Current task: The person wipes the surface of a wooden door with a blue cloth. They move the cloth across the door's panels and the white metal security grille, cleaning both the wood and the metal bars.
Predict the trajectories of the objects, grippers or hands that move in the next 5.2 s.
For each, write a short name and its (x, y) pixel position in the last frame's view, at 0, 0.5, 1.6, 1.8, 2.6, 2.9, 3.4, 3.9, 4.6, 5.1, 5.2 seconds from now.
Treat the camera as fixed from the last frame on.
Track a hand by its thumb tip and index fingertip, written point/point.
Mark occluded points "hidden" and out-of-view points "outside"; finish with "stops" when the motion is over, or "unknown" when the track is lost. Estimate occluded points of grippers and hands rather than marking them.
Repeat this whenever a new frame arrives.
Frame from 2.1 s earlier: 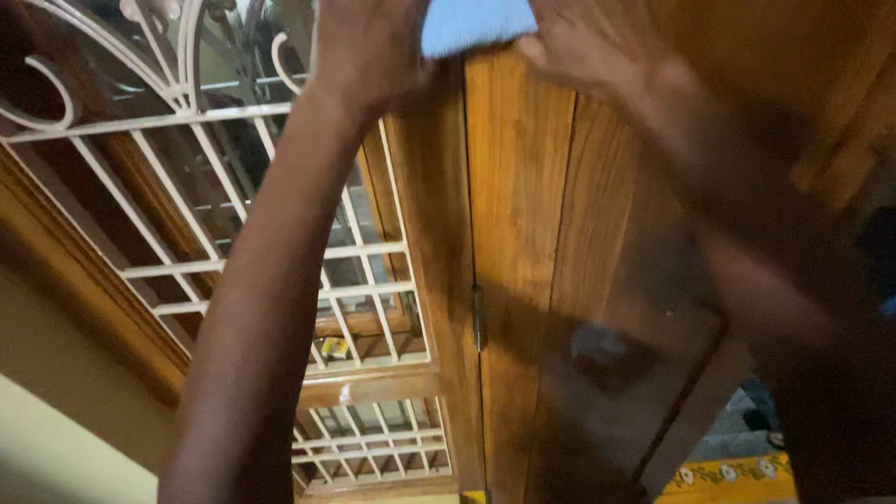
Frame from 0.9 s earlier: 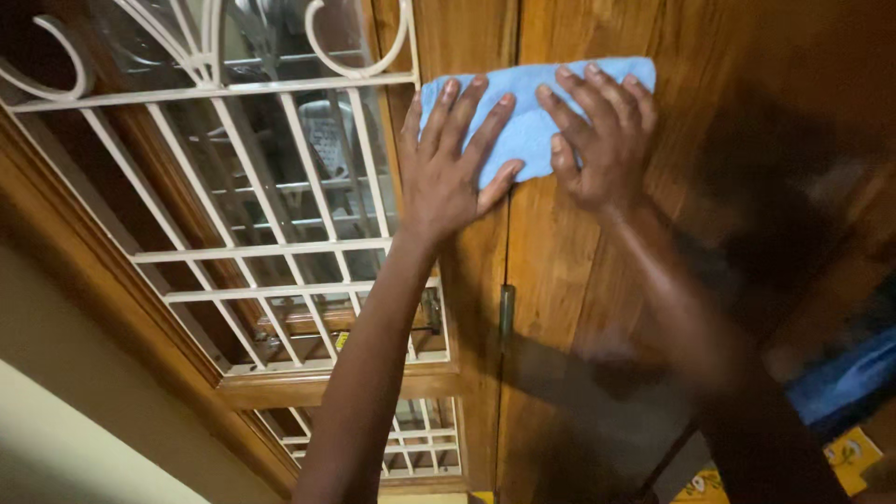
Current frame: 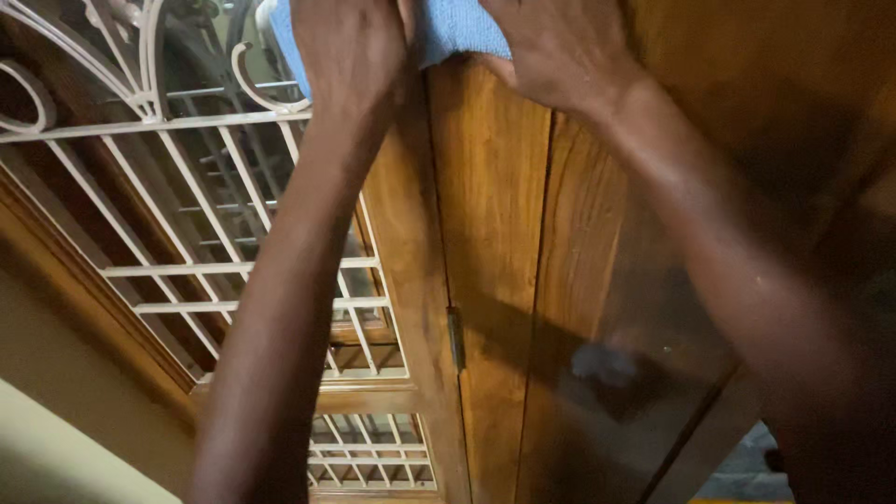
light blue cloth: (487, 114) (456, 36) (458, 80) (424, 45) (473, 222) (468, 211) (447, 95) (399, 131) (71, 107) (157, 175) (192, 210)

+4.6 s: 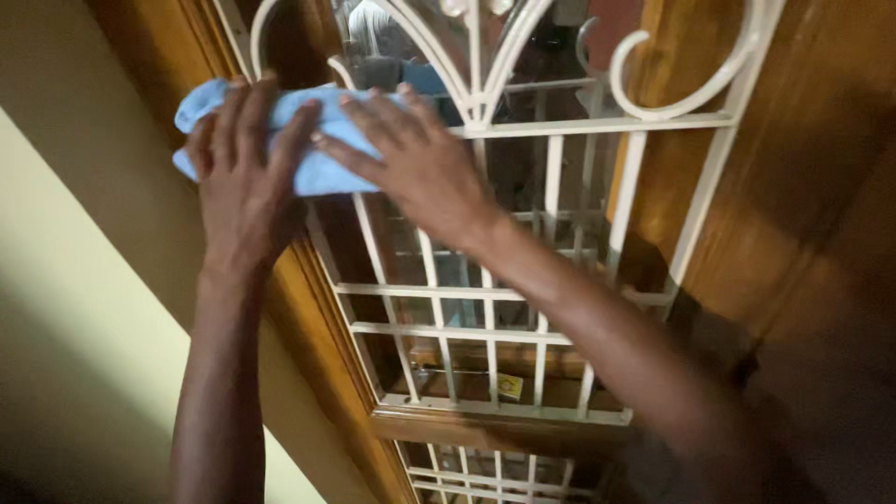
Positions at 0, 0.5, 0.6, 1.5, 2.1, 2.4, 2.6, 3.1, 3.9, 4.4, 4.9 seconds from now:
light blue cloth: (301, 140) (368, 212) (402, 251) (328, 316) (507, 321) (402, 318) (394, 317) (571, 331) (366, 297) (427, 317) (380, 309)
left hand: (285, 163)/(317, 104) (384, 263)/(363, 188) (417, 294)/(406, 221) (328, 365)/(315, 288) (442, 329)/(469, 284) (341, 336)/(368, 279) (372, 352)/(357, 279) (558, 358)/(593, 308) (343, 309)/(368, 270) (355, 327)/(417, 282) (295, 322)/(364, 268)
right hand: (399, 154)/(321, 135) (442, 219)/(367, 214) (475, 269)/(410, 247) (390, 329)/(330, 311) (556, 342)/(519, 301) (465, 340)/(419, 300) (452, 331)/(401, 302) (613, 369)/(595, 316) (426, 318)/(373, 300) (482, 343)/(441, 320) (431, 345)/(403, 303)

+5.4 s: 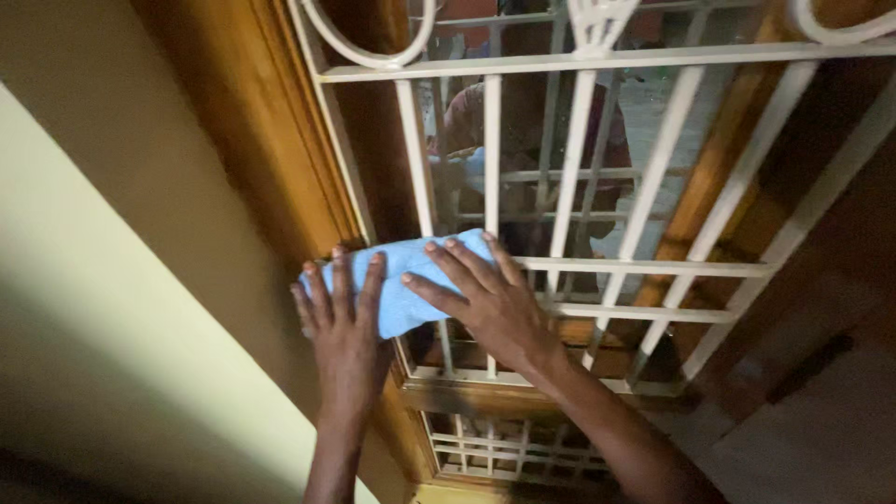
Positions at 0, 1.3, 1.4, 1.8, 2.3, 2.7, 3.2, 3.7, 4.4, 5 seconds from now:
light blue cloth: (398, 284) (378, 300) (383, 306) (534, 315) (553, 302) (598, 140) (596, 207) (440, 163) (600, 219) (675, 254)
left hand: (380, 327)/(378, 255) (374, 320)/(370, 279) (370, 319)/(374, 283) (506, 358)/(526, 303) (502, 336)/(544, 254) (549, 195)/(621, 61) (519, 214)/(611, 162) (379, 203)/(417, 114) (513, 239)/(582, 163) (577, 270)/(692, 210)
right hand: (464, 291)/(409, 279) (462, 319)/(398, 306) (461, 324)/(403, 308) (583, 343)/(553, 305) (611, 339)/(587, 277) (633, 214)/(661, 87) (639, 266)/(644, 191) (520, 195)/(488, 131) (668, 261)/(648, 191) (740, 292)/(735, 224)

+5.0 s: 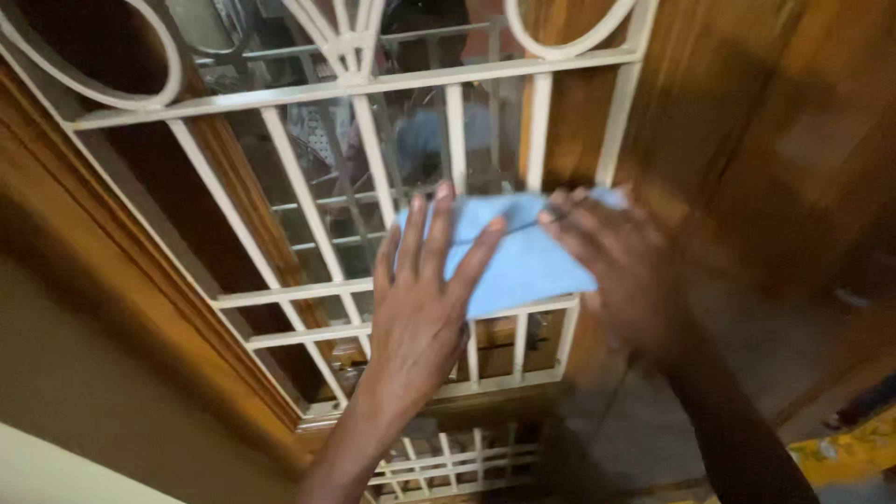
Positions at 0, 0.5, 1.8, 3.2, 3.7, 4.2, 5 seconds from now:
light blue cloth: (507, 252) (604, 205) (689, 208) outside outside outside (785, 219)
left hand: (428, 278)/(501, 213) (572, 275)/(601, 184) (680, 264)/(730, 201) outside outside outside (746, 264)/(805, 208)
right hand: (573, 276)/(547, 220) (646, 252)/(636, 189) (713, 249)/(718, 209) outside outside outside (786, 258)/(842, 235)

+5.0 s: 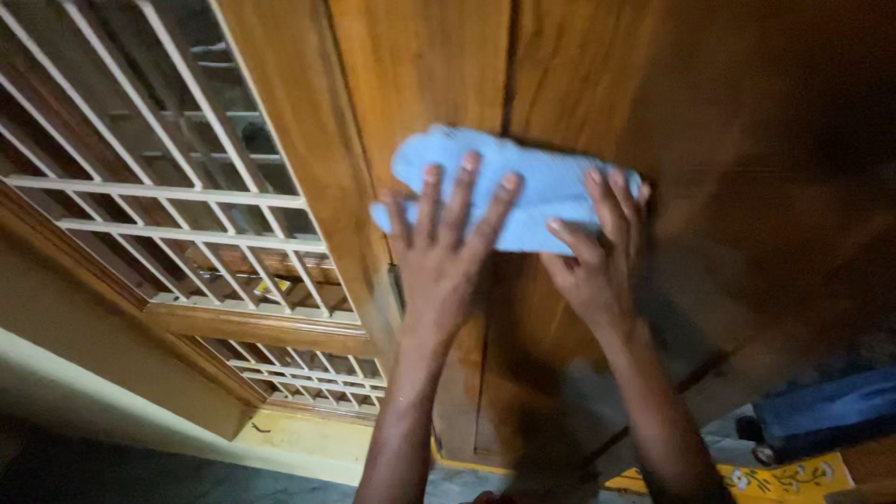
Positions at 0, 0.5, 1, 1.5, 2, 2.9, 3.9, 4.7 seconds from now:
light blue cloth: (510, 193) (366, 220) (340, 135) (458, 118) (756, 153) (721, 188) (677, 71) (658, 257)
left hand: (458, 231)/(496, 182) (369, 278)/(329, 225) (271, 181)/(264, 123) (375, 179)/(429, 110) (667, 186)/(784, 130) (647, 227)/(728, 167) (553, 162)/(615, 73) (595, 290)/(638, 243)
right hand: (540, 238)/(551, 221) (440, 191)/(366, 220) (415, 193)/(377, 156) (551, 171)/(524, 135) (782, 223)/(830, 174) (751, 260)/(787, 214) (761, 120)/(756, 61) (700, 292)/(710, 258)

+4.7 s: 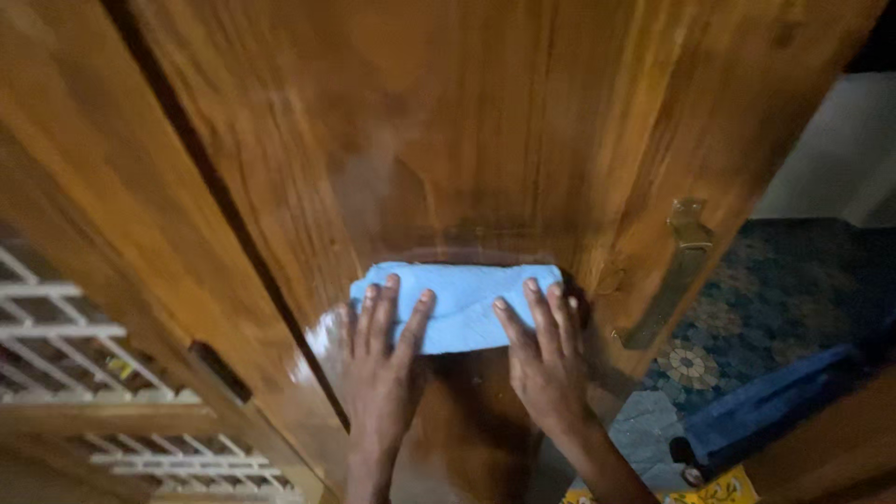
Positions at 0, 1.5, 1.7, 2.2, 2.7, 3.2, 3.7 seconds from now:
light blue cloth: (459, 305) (296, 300) (187, 306) (114, 129) (198, 293) (198, 155) (469, 172)
left hand: (403, 342)/(425, 295) (219, 338)/(227, 304) (139, 347)/(126, 317) (122, 228)/outside (185, 334)/(118, 284) (87, 199)/(63, 143) (388, 209)/(397, 149)
right hand: (514, 334)/(502, 303) (371, 318)/(344, 304) (288, 320)/(228, 308) (204, 181)/(94, 112) (291, 305)/(215, 289) (351, 198)/(288, 143) (543, 251)/(560, 174)

